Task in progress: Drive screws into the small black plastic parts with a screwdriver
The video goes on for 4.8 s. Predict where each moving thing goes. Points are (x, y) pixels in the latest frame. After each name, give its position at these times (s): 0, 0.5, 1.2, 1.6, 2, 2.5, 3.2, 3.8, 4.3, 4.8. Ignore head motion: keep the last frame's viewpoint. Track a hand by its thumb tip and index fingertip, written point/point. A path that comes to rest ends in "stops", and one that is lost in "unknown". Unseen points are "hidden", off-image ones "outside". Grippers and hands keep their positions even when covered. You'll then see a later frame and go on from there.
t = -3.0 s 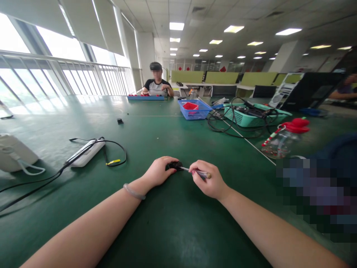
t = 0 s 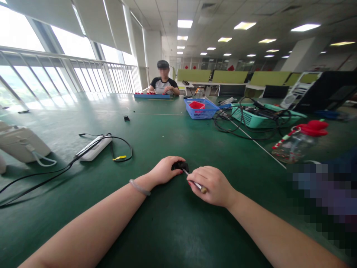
silver screwdriver: (195, 182) (195, 184) (196, 183) (197, 172) (202, 169) (204, 164) (202, 170) (199, 174) (204, 167) (219, 159)
left hand: (182, 171)/(186, 162) (182, 172)/(186, 159) (182, 172)/(186, 159) (182, 172)/(186, 157) (183, 174)/(186, 161) (183, 173)/(186, 163) (183, 175)/(186, 162) (183, 175)/(187, 160) (182, 169)/(187, 157) (171, 160)/(177, 156)
right hand: (191, 183)/(188, 181) (192, 183)/(189, 183) (192, 183)/(188, 181) (194, 174)/(189, 172) (199, 166)/(196, 169) (201, 160)/(199, 166) (199, 167)/(197, 172) (194, 175)/(192, 176) (202, 164)/(199, 168) (219, 152)/(215, 161)

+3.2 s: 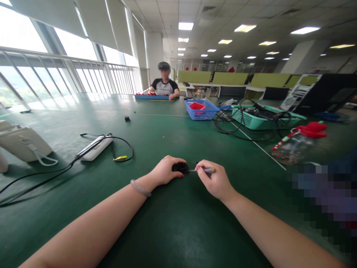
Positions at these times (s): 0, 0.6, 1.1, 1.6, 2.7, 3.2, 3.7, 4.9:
silver screwdriver: (202, 170) (199, 175) (204, 167) (219, 159) (220, 157) (216, 159) hidden (214, 160)
black plastic housing: (180, 168) (180, 168) (180, 166) (182, 167) (187, 171) (126, 185) (83, 183) (87, 184)
left hand: (183, 176)/(187, 162) (184, 175)/(187, 161) (183, 169)/(187, 158) (171, 160)/(177, 157) (192, 174)/(194, 170) (136, 187)/(141, 176) (83, 168)/(82, 163) (89, 182)/(89, 174)
right hand: (199, 167)/(198, 173) (195, 175)/(192, 177) (202, 164)/(199, 168) (220, 153)/(216, 162) (224, 150)/(220, 156) (220, 152)/(216, 158) unknown

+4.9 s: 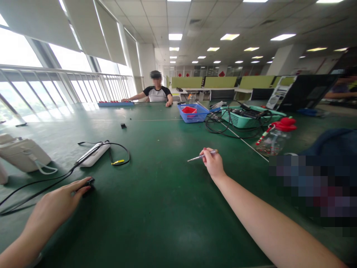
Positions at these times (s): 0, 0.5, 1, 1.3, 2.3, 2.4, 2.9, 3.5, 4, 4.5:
silver screwdriver: (202, 156) (201, 156) (201, 156) (201, 156) (193, 155) (191, 159) (193, 179) (191, 183) stops
black plastic housing: (87, 187) (87, 186) (91, 186) (93, 190) (178, 167) (177, 167) stops
left hand: (89, 185)/(89, 178) (79, 186)/(83, 182) (85, 190)/(81, 174) (90, 192)/(92, 176) (179, 170)/(182, 161) (179, 171)/(181, 161) (178, 172)/(180, 163) stops

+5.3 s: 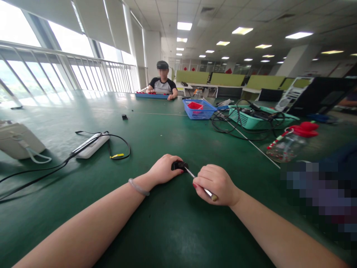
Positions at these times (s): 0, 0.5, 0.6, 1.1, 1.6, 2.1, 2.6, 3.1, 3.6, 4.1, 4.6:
silver screwdriver: (201, 185) (199, 183) (199, 183) (200, 176) (207, 166) (203, 166) (206, 169) (197, 180) (202, 172) (207, 164) (204, 163)
left hand: (183, 171)/(183, 163) (182, 171)/(183, 162) (183, 171)/(183, 162) (182, 171)/(182, 162) (182, 173)/(185, 159) (184, 177)/(185, 162) (184, 178)/(186, 163) (185, 177)/(185, 162) (185, 174)/(186, 162) (172, 157)/(176, 154) (188, 168)/(188, 159)
right hand: (195, 183)/(196, 186) (193, 182)/(194, 185) (193, 182)/(194, 184) (195, 175)/(194, 177) (204, 159)/(202, 168) (198, 160)/(199, 168) (202, 159)/(202, 171) (190, 179)/(192, 184) (196, 168)/(200, 176) (204, 161)/(202, 165) (200, 161)/(198, 164)

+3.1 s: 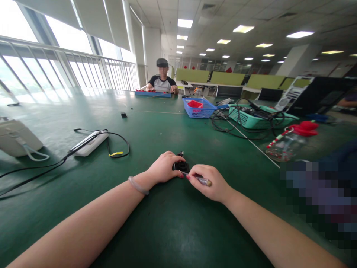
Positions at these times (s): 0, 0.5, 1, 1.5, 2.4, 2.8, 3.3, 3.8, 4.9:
silver screwdriver: (196, 179) (202, 171) (207, 162) (204, 162) (208, 162) (204, 167) (203, 167) stops
black plastic housing: (180, 167) (180, 167) (181, 166) (182, 166) (169, 174) (93, 176) (60, 193) hidden (61, 194)
left hand: (185, 176)/(185, 161) (184, 173)/(186, 161) (172, 155)/(176, 152) (187, 166)/(187, 158) (169, 175)/(173, 171) (103, 173)/(106, 165) (72, 170)/(68, 166) (85, 177)/(86, 167) (71, 191)/(70, 180)
right hand: (190, 177)/(192, 183) (196, 167)/(199, 175) (204, 160)/(202, 163) (199, 159)/(198, 163) (205, 159)/(202, 163) (200, 166)/(197, 169) (199, 167)/(197, 170) stops

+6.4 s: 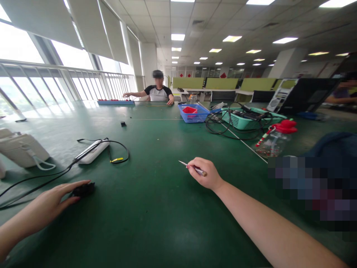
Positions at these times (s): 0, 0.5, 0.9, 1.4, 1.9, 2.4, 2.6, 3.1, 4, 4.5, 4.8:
silver screwdriver: (193, 167) (191, 164) (191, 163) (184, 175) (180, 178) (181, 176) (181, 176) (185, 167) (187, 166) (188, 171) (185, 175)
black plastic housing: (83, 190) (139, 171) (172, 163) (171, 162) (169, 161) (168, 162) (168, 162) (169, 162) (170, 163) stops
left hand: (79, 196)/(87, 181) (139, 176)/(143, 165) (172, 166)/(175, 160) (170, 166)/(173, 156) (169, 166)/(172, 157) (169, 167)/(172, 157) (170, 167)/(172, 157) (171, 168)/(173, 155) (170, 168)/(174, 157) (171, 169)/(174, 157) (173, 171)/(175, 158)
right hand: (189, 167)/(188, 171) (187, 166)/(184, 166) (189, 164)/(185, 163) (182, 177)/(179, 178) (178, 179)/(178, 180) (179, 178)/(176, 178) (179, 178)/(176, 178) (182, 170)/(180, 168) (183, 167)/(183, 169) (184, 170)/(183, 174) (181, 176)/(179, 176)

